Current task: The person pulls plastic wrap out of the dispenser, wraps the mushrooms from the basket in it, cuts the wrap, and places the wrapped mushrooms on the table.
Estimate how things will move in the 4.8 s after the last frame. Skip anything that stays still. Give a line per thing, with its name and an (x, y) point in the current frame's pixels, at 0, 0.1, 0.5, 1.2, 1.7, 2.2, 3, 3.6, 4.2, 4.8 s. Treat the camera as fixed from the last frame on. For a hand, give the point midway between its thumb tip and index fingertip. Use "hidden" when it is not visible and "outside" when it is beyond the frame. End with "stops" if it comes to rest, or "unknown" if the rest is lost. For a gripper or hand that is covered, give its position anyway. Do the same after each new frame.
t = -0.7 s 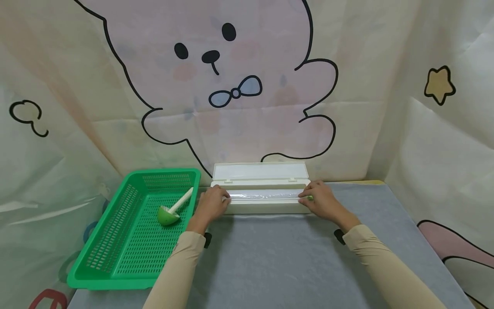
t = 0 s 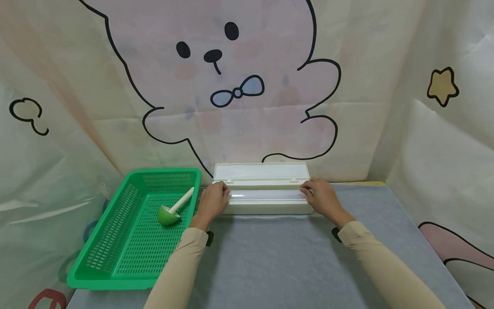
clear plastic wrap sheet: (265, 194) (265, 192) (265, 193) (266, 191) (266, 185) (267, 178) (267, 173) (269, 176) (271, 214) (269, 237)
left hand: (232, 191) (231, 189) (235, 194) (235, 187) (232, 176) (230, 167) (226, 156) (224, 163) (228, 220) (234, 265)
right hand: (305, 191) (305, 189) (304, 187) (306, 186) (310, 176) (312, 167) (319, 155) (327, 162) (328, 224) (314, 267)

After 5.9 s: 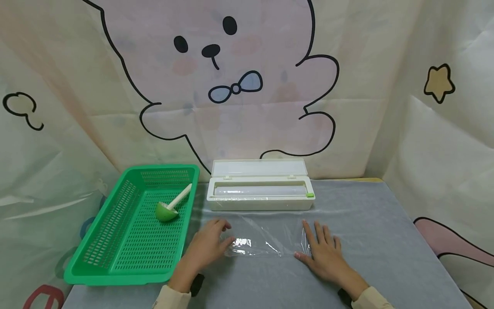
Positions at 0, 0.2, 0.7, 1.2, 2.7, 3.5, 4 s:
toy mushroom with green cap and white stem: (171, 207) (171, 207) (171, 207) (172, 207) (248, 211) (261, 227) (261, 229)
left hand: (234, 234) (210, 207) (166, 191) (168, 198) (248, 212) (262, 226) (235, 254)

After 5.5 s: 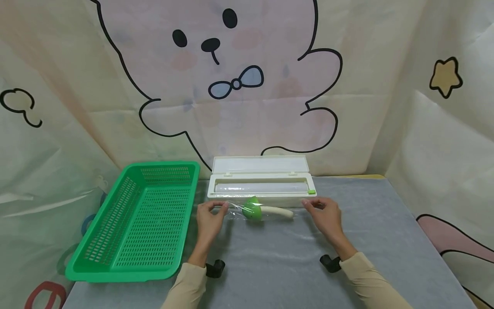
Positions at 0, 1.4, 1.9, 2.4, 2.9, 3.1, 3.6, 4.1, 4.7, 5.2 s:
toy mushroom with green cap and white stem: (262, 209) (262, 189) (262, 180) (262, 174) (264, 179) (264, 194) (265, 231) (267, 248) stops
clear plastic wrap sheet: (266, 209) (266, 190) (266, 182) (266, 177) (268, 181) (268, 193) (268, 225) (268, 235) stops
left hand: (230, 206) (226, 184) (225, 175) (223, 166) (221, 171) (220, 185) (226, 224) (230, 244) stops
right hand: (308, 202) (309, 181) (311, 171) (314, 164) (319, 170) (320, 186) (318, 225) (315, 245) (312, 246) (310, 248)

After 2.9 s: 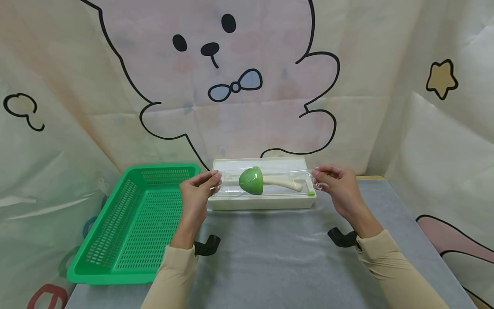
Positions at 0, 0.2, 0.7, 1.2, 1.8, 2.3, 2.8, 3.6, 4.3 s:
toy mushroom with green cap and white stem: (263, 181) (263, 195) (265, 233) (267, 250) (267, 248) (267, 248) (267, 248) (264, 223) (263, 220)
clear plastic wrap sheet: (267, 183) (267, 195) (268, 226) (268, 237) (268, 238) (268, 238) (267, 238) (266, 220) (267, 219)
left hand: (221, 173) (220, 187) (226, 226) (230, 246) (229, 240) (228, 243) (235, 251) (232, 224) (233, 221)
right hand: (317, 172) (319, 187) (317, 226) (315, 246) (312, 247) (309, 249) (307, 257) (307, 221) (306, 218)

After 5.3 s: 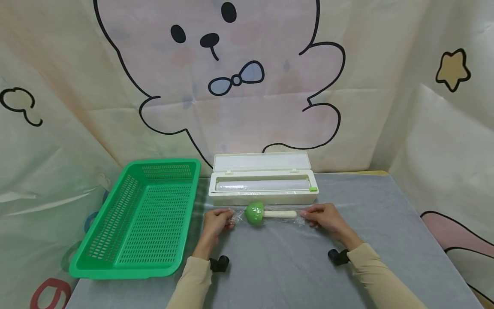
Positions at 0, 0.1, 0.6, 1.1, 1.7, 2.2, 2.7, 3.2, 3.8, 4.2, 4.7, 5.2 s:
clear plastic wrap sheet: (269, 213) (268, 213) (252, 211) stops
small green slide cutter: (313, 189) (313, 189) (313, 189) (313, 189) (313, 189) (313, 189) (311, 189) (308, 188) (300, 189) (295, 190) (293, 189) (289, 190)
left hand: (236, 214) (236, 214) (230, 209) (253, 189) (305, 183) (317, 188) (314, 190) (313, 191) (306, 189) (301, 191) (298, 191) (296, 191)
right hand: (306, 215) (308, 216) (316, 185) (311, 185) (311, 185) (314, 186) (314, 186) (315, 186) (312, 185) stops

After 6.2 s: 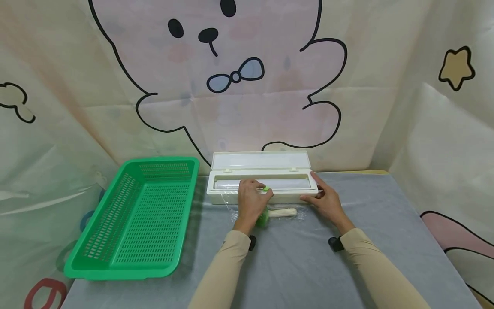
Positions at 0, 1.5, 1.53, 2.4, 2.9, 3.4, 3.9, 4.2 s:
small green slide cutter: (266, 189) (261, 189) (261, 189) (251, 189) (243, 189) (235, 189) stops
left hand: (272, 190) (266, 189) (266, 189) (255, 190) (247, 190) (240, 189) (227, 186) (225, 187)

